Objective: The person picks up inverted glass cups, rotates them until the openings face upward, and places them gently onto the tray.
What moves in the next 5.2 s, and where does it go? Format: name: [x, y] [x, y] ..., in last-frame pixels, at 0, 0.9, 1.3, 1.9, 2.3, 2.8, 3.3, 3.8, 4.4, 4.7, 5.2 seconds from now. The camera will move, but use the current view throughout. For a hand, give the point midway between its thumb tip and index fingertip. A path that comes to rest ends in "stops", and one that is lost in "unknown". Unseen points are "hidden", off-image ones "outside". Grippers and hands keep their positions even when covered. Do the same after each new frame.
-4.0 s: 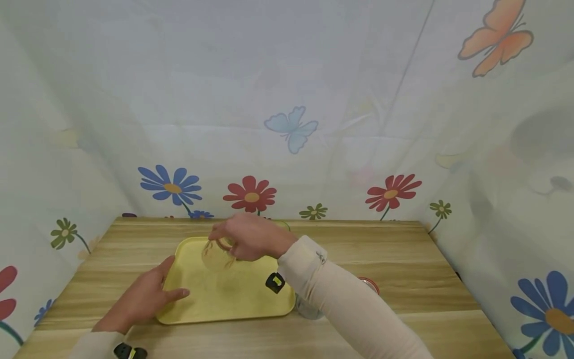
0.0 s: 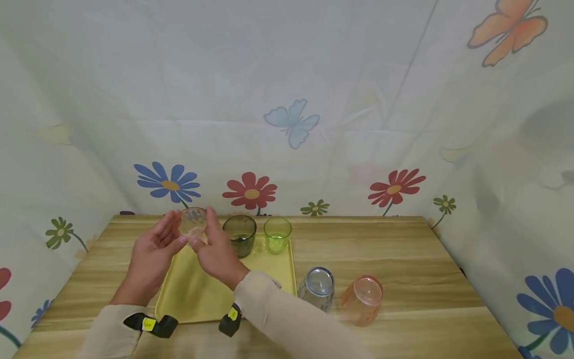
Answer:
small orange glass cup: [194, 227] [196, 232] [198, 237] [199, 238] stops
left hand: [177, 221] [179, 229] [185, 235] [185, 233] [188, 228] [185, 229] [176, 248] [171, 268] [163, 282] stops
right hand: [197, 217] [196, 226] [197, 231] [199, 234] [196, 233] [192, 236] [210, 247] [252, 253] [302, 269] [334, 285] [352, 292]

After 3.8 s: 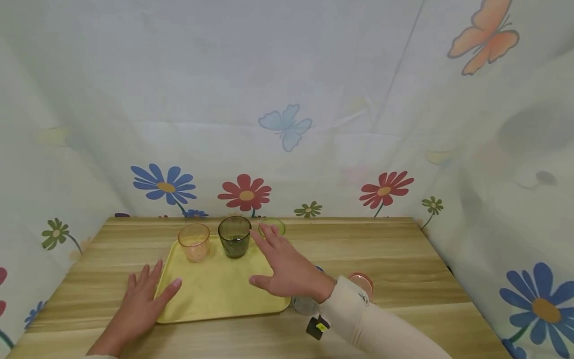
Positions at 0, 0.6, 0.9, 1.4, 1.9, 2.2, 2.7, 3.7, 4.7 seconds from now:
pink glass cup: [361, 285] [361, 285] [357, 291] [352, 298] [348, 298] [349, 297] [353, 291] [349, 269] [321, 259]
left hand: [167, 268] [159, 282] stops
right hand: [247, 251] [296, 267] [326, 282] [344, 289] [343, 287] [344, 286] [346, 280] [339, 260] [315, 251]

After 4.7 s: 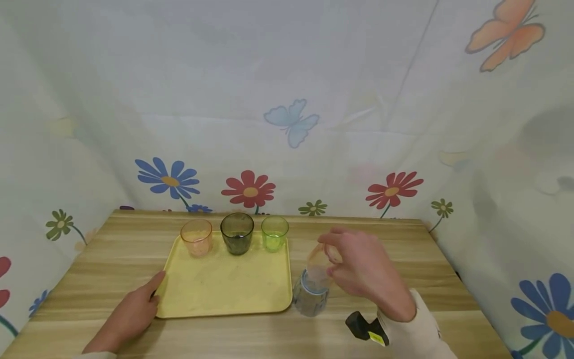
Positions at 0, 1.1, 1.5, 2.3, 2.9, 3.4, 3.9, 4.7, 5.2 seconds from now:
pink glass cup: [324, 264] [293, 257] [282, 255] [269, 251] [246, 259] [241, 265] [238, 263] [242, 253] [260, 251]
left hand: [159, 278] [160, 279] [161, 280] [180, 280] [217, 269] [223, 264] [228, 259] [241, 251] [249, 244]
right hand: [319, 253] [288, 247] [278, 247] [268, 243] [255, 246] [250, 249] [251, 253] [252, 247] [266, 243]

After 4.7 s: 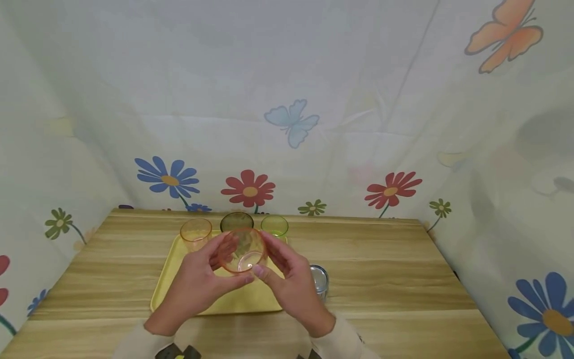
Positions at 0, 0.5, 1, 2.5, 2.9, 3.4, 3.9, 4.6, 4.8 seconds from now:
pink glass cup: [242, 252] [260, 250] [266, 251] [272, 265] stops
left hand: [242, 250] [250, 243] [255, 244] [259, 253] [260, 253] [260, 253] [260, 252] [254, 257] [238, 261]
right hand: [253, 246] [266, 242] [273, 243] [277, 255] [277, 256] [277, 256] [278, 255] [266, 258] [260, 263]

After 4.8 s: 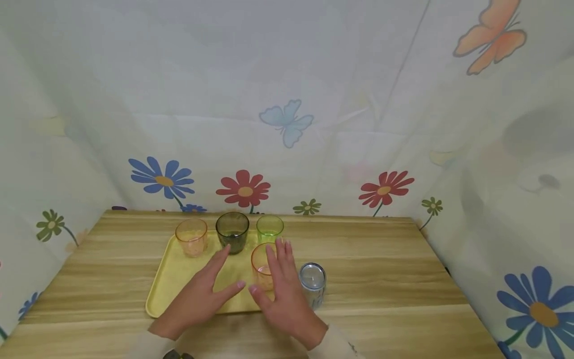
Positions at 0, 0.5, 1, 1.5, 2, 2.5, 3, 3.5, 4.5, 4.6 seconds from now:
blue glass cup: [312, 284] [312, 284] [312, 284] [303, 290] [303, 289] [306, 282] [310, 272] [306, 264] [307, 253] [305, 254]
left hand: [234, 260] [176, 277] [165, 284] unknown
right hand: [255, 262] [266, 271] [288, 269] [295, 272] [296, 273] [299, 266] [302, 256] [303, 250] [302, 238] [300, 238]

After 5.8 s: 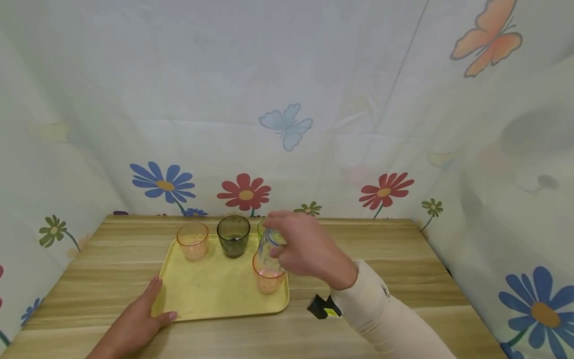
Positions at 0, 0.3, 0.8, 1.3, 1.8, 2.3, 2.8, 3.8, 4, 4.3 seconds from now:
blue glass cup: [273, 250] [262, 248] [245, 251] [231, 254] [223, 255] [214, 253] [210, 250] stops
left hand: [167, 289] [167, 290] [168, 290] [167, 291] [168, 290] [170, 288] [183, 273] [191, 250] [190, 248] [193, 244]
right hand: [261, 237] [251, 236] [235, 240] [221, 245] [212, 242] [209, 238] [211, 229] [223, 225] [221, 229] [211, 232]

